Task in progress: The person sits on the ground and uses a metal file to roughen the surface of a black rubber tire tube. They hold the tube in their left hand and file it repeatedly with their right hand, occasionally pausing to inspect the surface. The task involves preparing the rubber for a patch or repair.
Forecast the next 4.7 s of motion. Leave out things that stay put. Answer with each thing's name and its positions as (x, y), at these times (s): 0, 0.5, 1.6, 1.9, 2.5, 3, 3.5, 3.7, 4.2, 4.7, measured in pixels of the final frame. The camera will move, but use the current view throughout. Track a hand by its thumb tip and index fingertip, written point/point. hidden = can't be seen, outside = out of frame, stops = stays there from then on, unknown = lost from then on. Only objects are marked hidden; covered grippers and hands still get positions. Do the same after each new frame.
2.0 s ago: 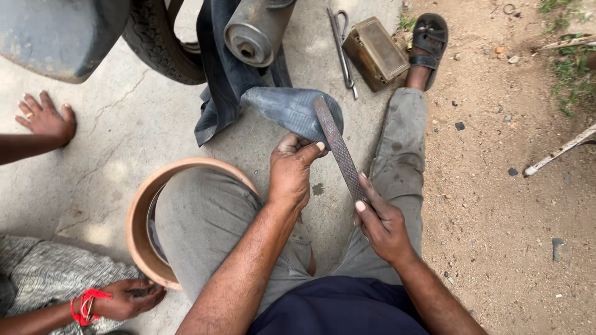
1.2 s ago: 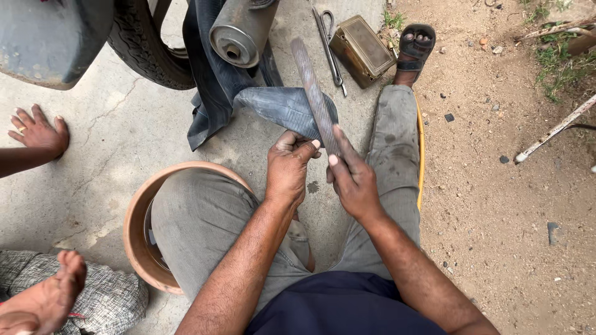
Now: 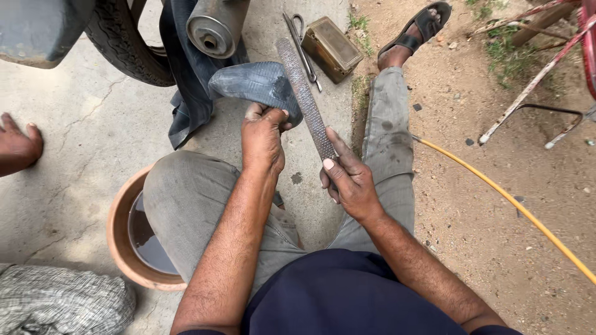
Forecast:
metal file: (306, 102) (306, 114) (292, 59) (302, 104) (301, 88) (302, 94) (304, 110) (296, 59) stops
black rubber inner tube: (251, 82) (264, 89) (258, 78) (257, 77) (261, 78) (259, 78) (258, 79) stops
left hand: (283, 111)/(279, 98) (298, 122)/(295, 112) (294, 110)/(292, 106) (297, 112)/(296, 106) (301, 114)/(300, 110) (299, 114)/(298, 110) (298, 116)/(295, 108) stops
right hand: (328, 164)/(329, 131) (325, 158)/(324, 130) (314, 115)/(316, 86) (324, 152)/(324, 124) (319, 140)/(321, 112) (319, 146)/(321, 120) (322, 156)/(323, 130) (312, 117)/(317, 88) stops

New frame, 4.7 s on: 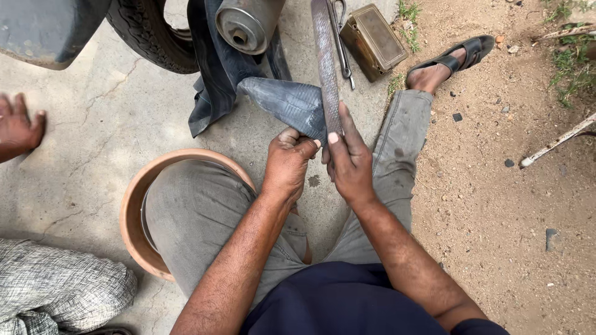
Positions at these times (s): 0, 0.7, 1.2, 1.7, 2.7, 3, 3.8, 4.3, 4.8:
metal file: (328, 71) (331, 121) (330, 124) (331, 127) (332, 117) (331, 128) (329, 125) (313, 111) (323, 123)
right hand: (333, 139)/(345, 107) (341, 178)/(349, 147) (340, 181)/(348, 150) (341, 183)/(348, 152) (340, 174)/(348, 145) (341, 177)/(337, 165) (342, 175)/(329, 170) (330, 163)/(322, 169) (336, 175)/(326, 182)

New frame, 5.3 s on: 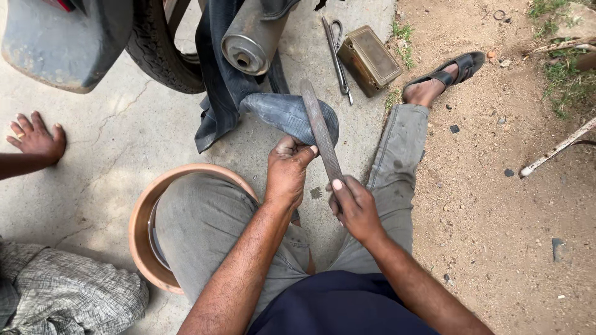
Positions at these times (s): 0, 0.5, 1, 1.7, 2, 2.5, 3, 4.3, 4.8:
metal file: (320, 133) (323, 144) (326, 151) (318, 103) (332, 165) (352, 165) (442, 102) (282, 100) (283, 93)
black rubber inner tube: (282, 112) (280, 112) (279, 111) (280, 114) (281, 113) (280, 114) (279, 109) (268, 111) (269, 111)
left hand: (315, 149)/(315, 139) (316, 149)/(315, 142) (315, 148)/(315, 137) (314, 150)/(314, 142) (311, 145)/(311, 137) (300, 136)/(307, 138) (289, 129)/(297, 136) (288, 131)/(297, 141) (290, 134)/(298, 143)
right hand: (338, 184)/(329, 193) (340, 192)/(332, 199) (342, 198)/(334, 205) (332, 157)/(325, 165) (351, 209)/(343, 215) (355, 184)/(345, 189) (424, 160)/(378, 162) (312, 155)/(313, 126) (312, 156)/(314, 127)

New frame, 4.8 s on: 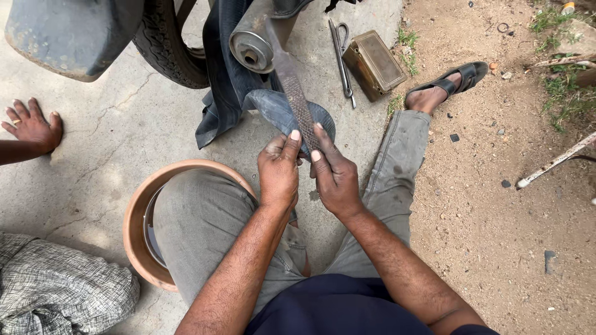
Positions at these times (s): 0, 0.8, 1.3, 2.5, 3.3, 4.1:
metal file: (294, 93) (328, 142) (321, 145) (318, 118) (310, 125) (367, 92)
right hand: (319, 158)/(323, 130) (338, 192)/(340, 165) (333, 192)/(336, 164) (333, 174)/(337, 146) (327, 182)/(331, 155) (343, 139)/(340, 132)

